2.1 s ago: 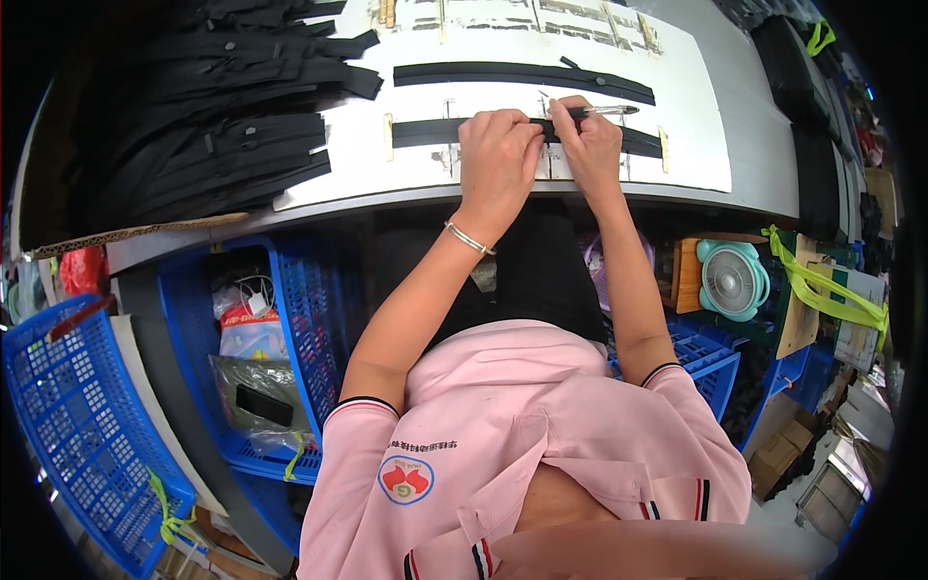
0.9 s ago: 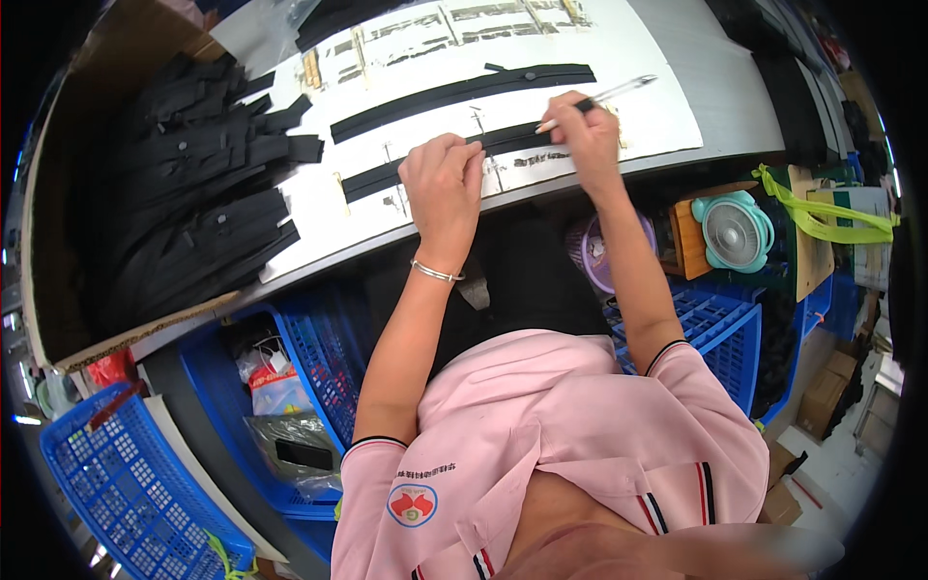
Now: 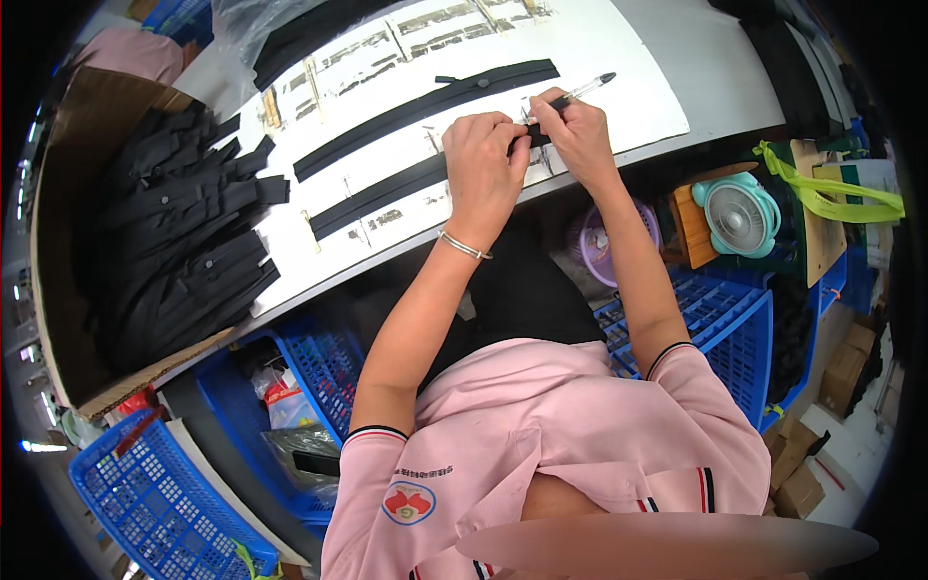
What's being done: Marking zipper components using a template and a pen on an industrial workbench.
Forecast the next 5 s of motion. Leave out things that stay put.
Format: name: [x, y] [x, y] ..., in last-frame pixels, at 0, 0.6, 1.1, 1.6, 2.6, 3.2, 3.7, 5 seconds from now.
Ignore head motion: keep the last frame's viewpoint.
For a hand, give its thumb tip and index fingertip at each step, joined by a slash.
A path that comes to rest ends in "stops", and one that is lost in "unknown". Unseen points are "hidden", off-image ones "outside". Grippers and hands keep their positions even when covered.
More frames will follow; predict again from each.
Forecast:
clear pen with black grip: [574, 94] [567, 95] [620, 104] [610, 98] [565, 203] [611, 171] [421, 142] [419, 154]
black zipper strip: [439, 168] [437, 167] [440, 148] [418, 112] stops
left hand: [525, 142]/[520, 134] [521, 141]/[518, 134] [495, 157]/[488, 126] [290, 189]/[282, 167] [461, 177]/[457, 153] [385, 234]/[343, 207] [391, 228]/[349, 207] [397, 230]/[354, 206]
right hand: [534, 102]/[535, 113] [532, 115]/[536, 127] [575, 100]/[564, 112] [565, 96]/[556, 107] [542, 163]/[539, 135] [584, 138]/[579, 119] [371, 171]/[374, 173] [380, 183]/[385, 193]

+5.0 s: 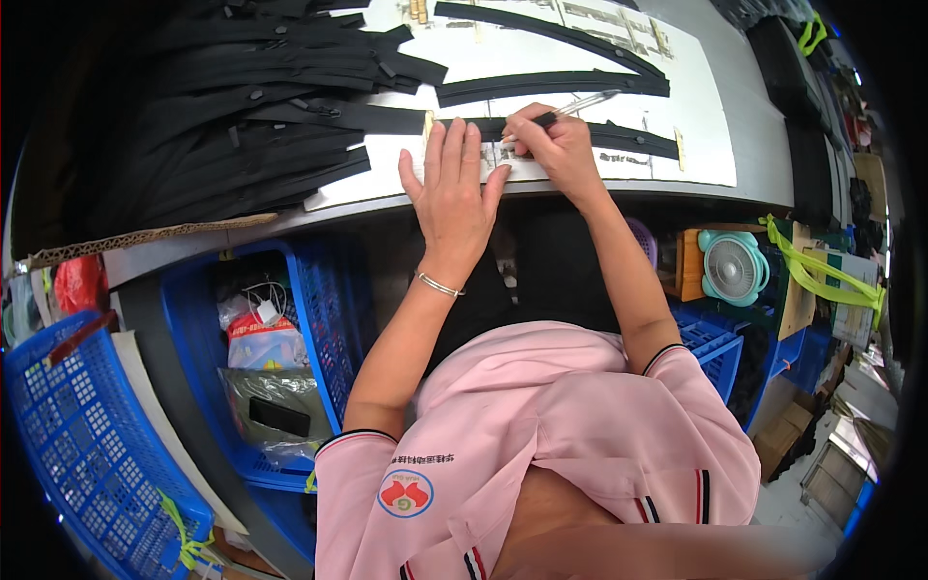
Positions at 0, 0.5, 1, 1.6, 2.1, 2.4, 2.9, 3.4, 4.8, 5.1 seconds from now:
clear pen with black grip: [563, 113] [630, 117] [614, 111] [608, 118] [692, 131] [683, 128] [670, 128] [641, 113] [695, 138] [693, 151]
black zipper strip: [558, 130] [555, 130] [556, 129] [557, 131] [549, 134] [545, 136] [542, 137] [524, 129] [553, 81] [553, 81]
black zipper strip: hidden hidden hidden hidden hidden hidden hidden hidden [295, 121] [435, 159]
left hand: [502, 172]/[472, 132] [495, 170]/[467, 130] [551, 149]/[546, 121] [558, 141]/[555, 131] [557, 143]/[554, 133] [616, 144]/[616, 131] [628, 146]/[630, 137] [617, 140]/[620, 129] [368, 124]/[378, 113] [526, 140]/[535, 116]
right hand: [514, 121]/[509, 133] [587, 109]/[583, 119] [577, 105]/[574, 116] [577, 120]/[576, 132] [659, 117]/[647, 126] [652, 116]/[642, 126] [644, 118]/[637, 126] [627, 121]/[625, 130] [662, 122]/[652, 124] [665, 124]/[659, 111]

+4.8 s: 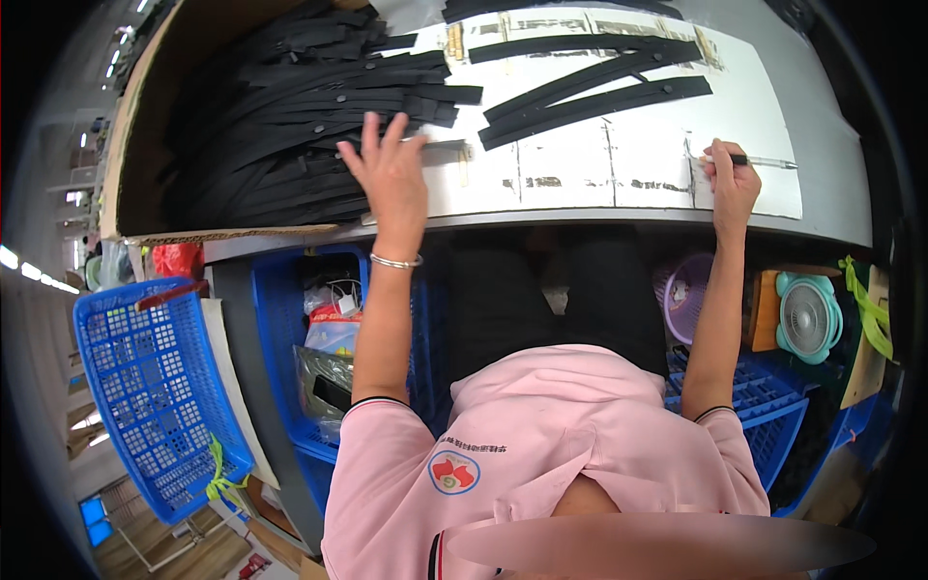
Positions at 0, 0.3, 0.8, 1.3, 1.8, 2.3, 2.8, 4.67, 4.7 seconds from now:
clear pen with black grip: [751, 161] [747, 176] [705, 226] [720, 235] [648, 168] [578, 144] [572, 147] [655, 148] [654, 148]
black zipper strip: [355, 149] [473, 186] [585, 162] [602, 162] stops
left hand: [419, 153]/[428, 143] [559, 167]/[566, 143] [600, 180]/[604, 157] [529, 206]/[510, 160] [533, 206]/[509, 161] [536, 205]/[511, 161] [537, 204]/[512, 160] [597, 178]/[599, 166] [597, 178]/[599, 167]
right hand: [715, 144]/[705, 147] [714, 146]/[710, 131] [693, 192]/[693, 167] [712, 197]/[716, 175] [592, 154]/[584, 144] [530, 148]/[533, 152] [526, 159]/[532, 164] [618, 150]/[620, 161] [618, 151]/[621, 162]

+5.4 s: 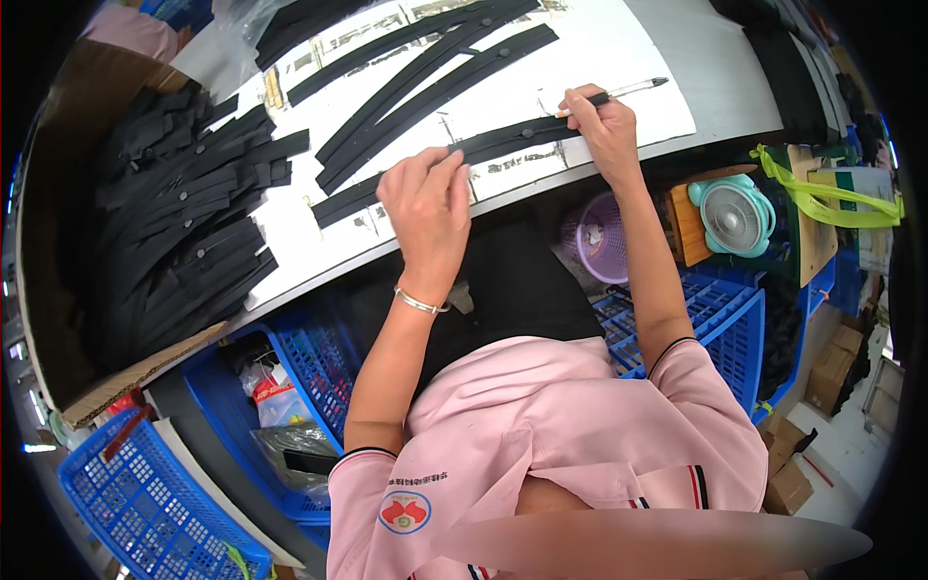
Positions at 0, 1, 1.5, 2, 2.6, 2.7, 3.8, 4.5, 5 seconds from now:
clear pen with black grip: [615, 94] [596, 100] [615, 102] [627, 101] [620, 97] [623, 99] [598, 199] [507, 145] [413, 144]
black zipper strip: [450, 155] [447, 161] [450, 159] [425, 94] stops
black zipper strip: hidden hidden hidden hidden [178, 289] [180, 282] [448, 161] [438, 166] [434, 164]
left hand: [465, 170]/[461, 156] [534, 141]/[533, 131] [506, 161]/[522, 132] [447, 128]/[468, 92] [245, 267]/[240, 249] [246, 254]/[241, 244] [410, 230]/[370, 186] [398, 233]/[353, 197] [401, 231]/[357, 197]
right hand: [569, 94]/[559, 108] [554, 109]/[552, 122] [570, 109]/[567, 125] [582, 98]/[572, 107] [575, 96]/[566, 103] [578, 97]/[567, 102] [577, 163]/[592, 130] [459, 158]/[453, 150] [373, 172]/[377, 170]

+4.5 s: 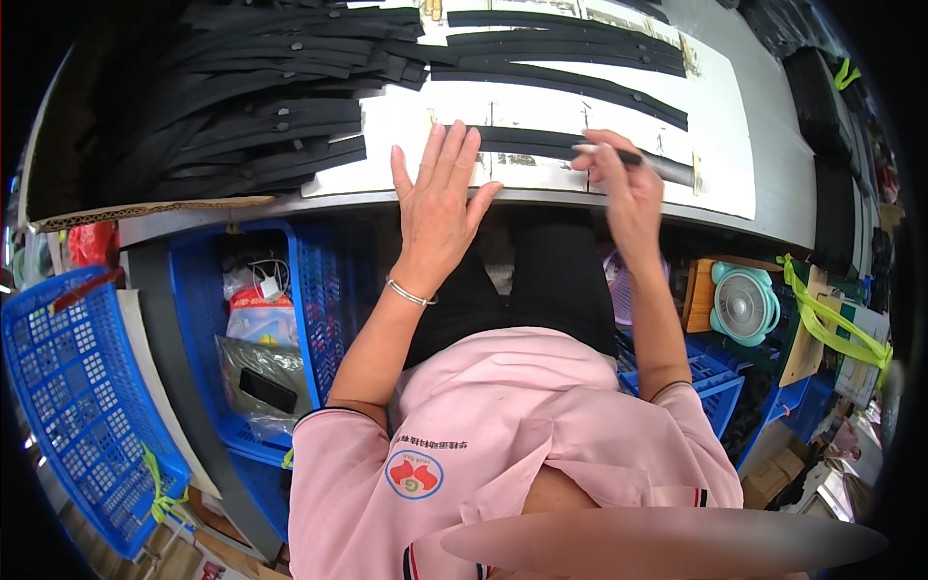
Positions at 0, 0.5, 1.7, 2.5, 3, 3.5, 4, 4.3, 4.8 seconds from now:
clear pen with black grip: [638, 159] [555, 117] [661, 157] [636, 135] [631, 145] [691, 157] [705, 162] [696, 158] [697, 161]
left hand: [496, 187]/[476, 133] [502, 186]/[480, 135] [497, 188]/[477, 136] [574, 168]/[575, 144] [572, 160]/[573, 150] [567, 160]/[567, 153] [605, 163]/[611, 151] [638, 167]/[643, 159] [637, 168]/[644, 160]
right hand: [597, 149]/[587, 140] [506, 121]/[505, 122] [614, 131]/[606, 126] [597, 130]/[593, 131] [593, 146]/[593, 157] [647, 146]/[637, 150] [673, 147]/[661, 151] stops

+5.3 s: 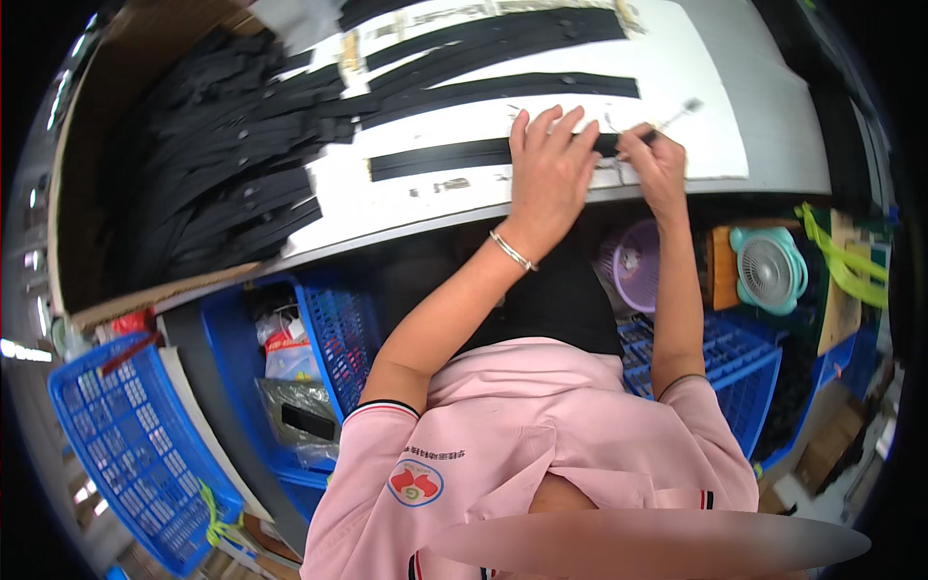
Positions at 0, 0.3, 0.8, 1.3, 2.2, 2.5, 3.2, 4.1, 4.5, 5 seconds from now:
clear pen with black grip: [660, 128] [686, 137] [683, 135] [584, 184] [623, 209] [652, 208] [629, 178] [481, 138] [476, 139] [576, 123]
black zipper strip: [510, 151] [504, 123] [502, 98] stops
black zipper strip: hidden hidden hidden [404, 147] [505, 152] [511, 151] [496, 152] stops
left hand: [590, 161]/[593, 134] [565, 154]/[558, 117] [364, 121]/[372, 95] [482, 162]/[485, 153] [466, 160]/[464, 146] [438, 174]/[428, 145] [458, 209]/[425, 166] unknown
right hand: [624, 134]/[620, 144] [644, 130]/[633, 135] [641, 129]/[630, 131] [564, 159]/[566, 131] [628, 163]/[636, 149] [644, 165]/[651, 155] [580, 137]/[575, 114] [435, 149]/[442, 149] [435, 161]/[441, 164] [520, 124]/[515, 132]

